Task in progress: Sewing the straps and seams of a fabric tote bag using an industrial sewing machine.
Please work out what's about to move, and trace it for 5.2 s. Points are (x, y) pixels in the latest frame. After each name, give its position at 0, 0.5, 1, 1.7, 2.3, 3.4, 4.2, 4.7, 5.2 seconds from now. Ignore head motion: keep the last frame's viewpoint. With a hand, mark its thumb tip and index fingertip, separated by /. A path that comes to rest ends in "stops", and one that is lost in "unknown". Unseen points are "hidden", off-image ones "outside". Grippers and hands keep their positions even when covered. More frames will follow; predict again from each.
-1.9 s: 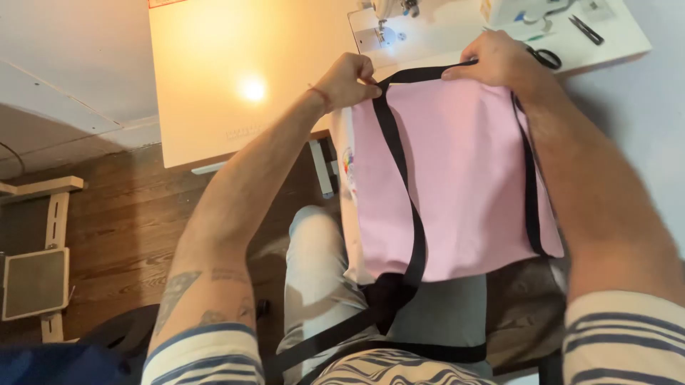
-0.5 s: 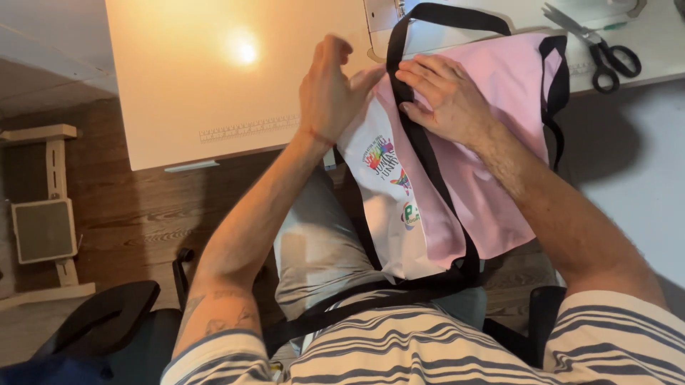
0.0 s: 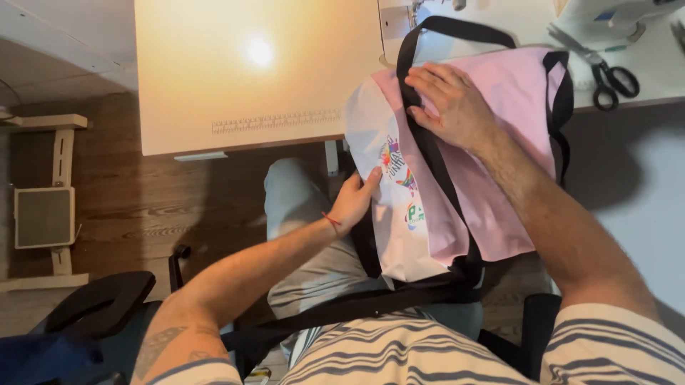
pink, white and black tote bag with black straps: (452, 171) (442, 182) (431, 194) (412, 180) (426, 208) (423, 193) (418, 190) (434, 187) (423, 191)
left hand: (376, 169)/(382, 173) (334, 154)/(353, 166) (412, 115)/(420, 77) (386, 125)/(410, 85) (388, 132)/(408, 100) (385, 133)/(392, 108) (383, 129)/(401, 103) (383, 118)/(400, 97) (384, 123)/(400, 100)
right hand: (414, 108)/(411, 76) (416, 116)/(416, 83) (416, 123)/(417, 93) (416, 124)/(419, 86) (423, 130)/(422, 97) (416, 132)/(420, 92) (412, 135)/(417, 90) (421, 120)/(419, 81) (416, 134)/(417, 87)

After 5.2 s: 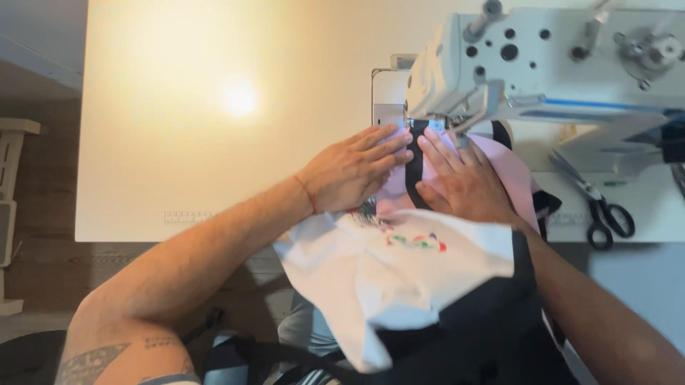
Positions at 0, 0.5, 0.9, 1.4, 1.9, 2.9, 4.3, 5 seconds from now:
left hand: (387, 175)/(406, 153) (385, 168)/(402, 145) (386, 169)/(403, 145) (384, 166)/(402, 145) (382, 167)/(401, 141) (380, 167)/(397, 141) (380, 165)/(398, 137) (377, 172)/(402, 138)
right hand: (419, 188)/(424, 140) (419, 179)/(423, 131) (419, 175)/(422, 128) (421, 176)/(424, 129) (417, 176)/(418, 130) (415, 178)/(415, 125) (417, 207)/(406, 167) (418, 210)/(404, 173)

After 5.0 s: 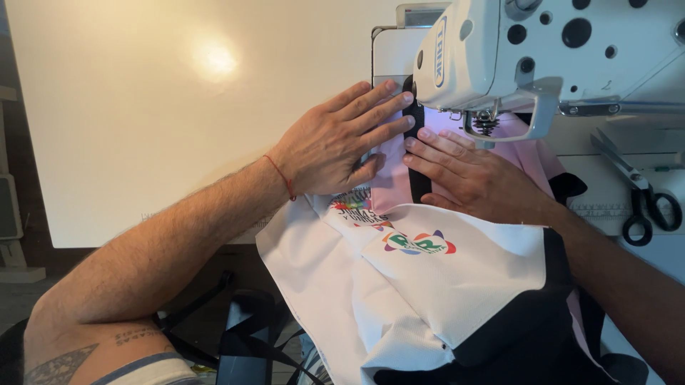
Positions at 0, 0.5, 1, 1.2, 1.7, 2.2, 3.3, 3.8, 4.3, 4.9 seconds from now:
left hand: (376, 159)/(405, 117) (372, 157)/(406, 116) (371, 156)/(405, 115) (384, 167)/(411, 123) (408, 162)/(414, 134) (408, 169)/(410, 137) (406, 174)/(410, 145) (404, 173)/(408, 144) (407, 177)/(410, 148) (415, 114)/(405, 94)
right hand: (425, 201)/(408, 158) (422, 199)/(407, 156) (419, 200)/(405, 158) (421, 202)/(406, 162) (451, 206)/(439, 174) (482, 188)/(472, 138) (467, 195)/(476, 136) (477, 189)/(470, 139) (503, 192)/(503, 155) (454, 131)/(465, 111)

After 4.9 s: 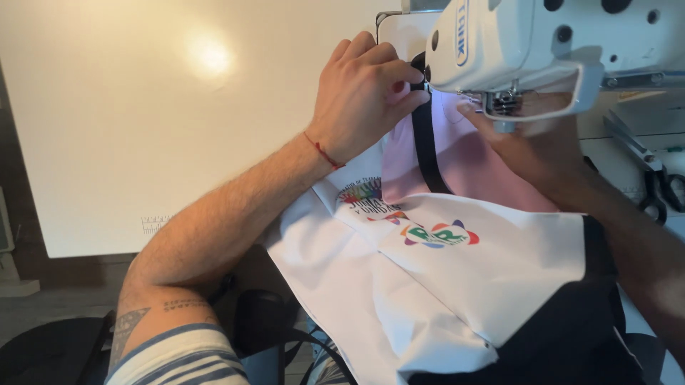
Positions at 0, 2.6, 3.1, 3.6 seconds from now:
pink, white and black tote bag with black straps: (444, 235) (459, 226) stops
large black-handled scissors: (654, 171) (654, 171) (655, 153) hidden
left hand: (424, 100)/(413, 79) (422, 138)/(427, 135) (436, 122)/(439, 125) (452, 137)/(455, 133)

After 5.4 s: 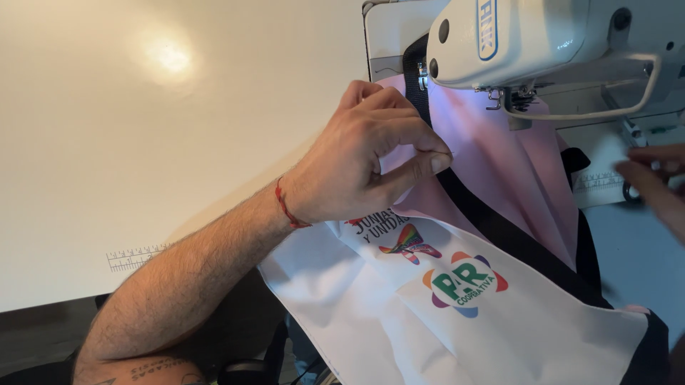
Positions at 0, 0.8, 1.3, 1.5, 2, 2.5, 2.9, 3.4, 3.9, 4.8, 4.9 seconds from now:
left hand: (434, 166)/(436, 164) (422, 154)/(403, 150) (429, 153)/(428, 137) (423, 152)/(414, 140) (407, 83)/(402, 84) (401, 88)/(393, 91) (401, 89)/(393, 94) (403, 90)/(392, 97) (405, 90)/(394, 95) (405, 82)/(397, 86) (405, 81)/(397, 86)
right hand: (636, 193)/(643, 178) (452, 164)/(449, 149) (454, 152)/(455, 151) (456, 154)/(453, 147) (444, 99)/(451, 80) (458, 99)/(465, 87) (461, 100)/(472, 90) (465, 104)/(477, 84) (467, 90)/(479, 74) (462, 86)/(471, 72) (460, 84)/(469, 70)

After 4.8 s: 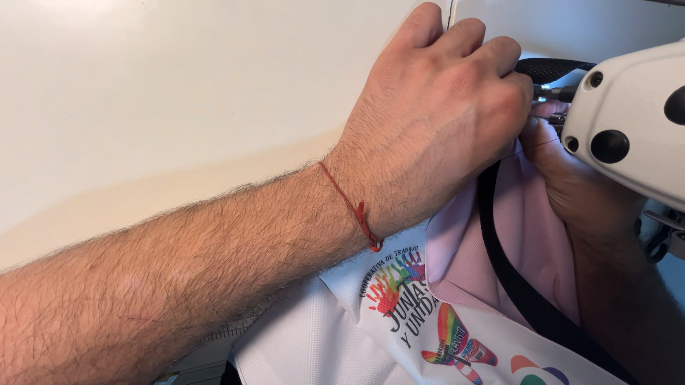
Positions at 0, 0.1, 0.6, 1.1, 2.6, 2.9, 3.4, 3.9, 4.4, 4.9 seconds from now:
pink, white and black tote bag with black straps: (452, 302) (452, 302) (452, 302) (452, 302) (442, 268) (442, 267) (447, 269) (449, 274) (449, 272) (444, 271)
left hand: (497, 111)/(480, 111) (499, 109)/(481, 112) (506, 144)/(492, 103) (537, 127)/(500, 105) (497, 163)/(545, 105) (489, 163)/(489, 105) (486, 165)/(497, 107) (488, 167)/(497, 108) (486, 169)/(490, 115) (483, 166)/(489, 113)
right hand: (529, 120)/(544, 105) (528, 118)/(544, 102) (533, 145)/(536, 133) (516, 224)/(535, 207) (467, 147)/(484, 135) (480, 137)/(508, 127) (500, 153)/(520, 146) (503, 157)/(521, 144) (518, 150)/(539, 110) (518, 125)/(544, 97)

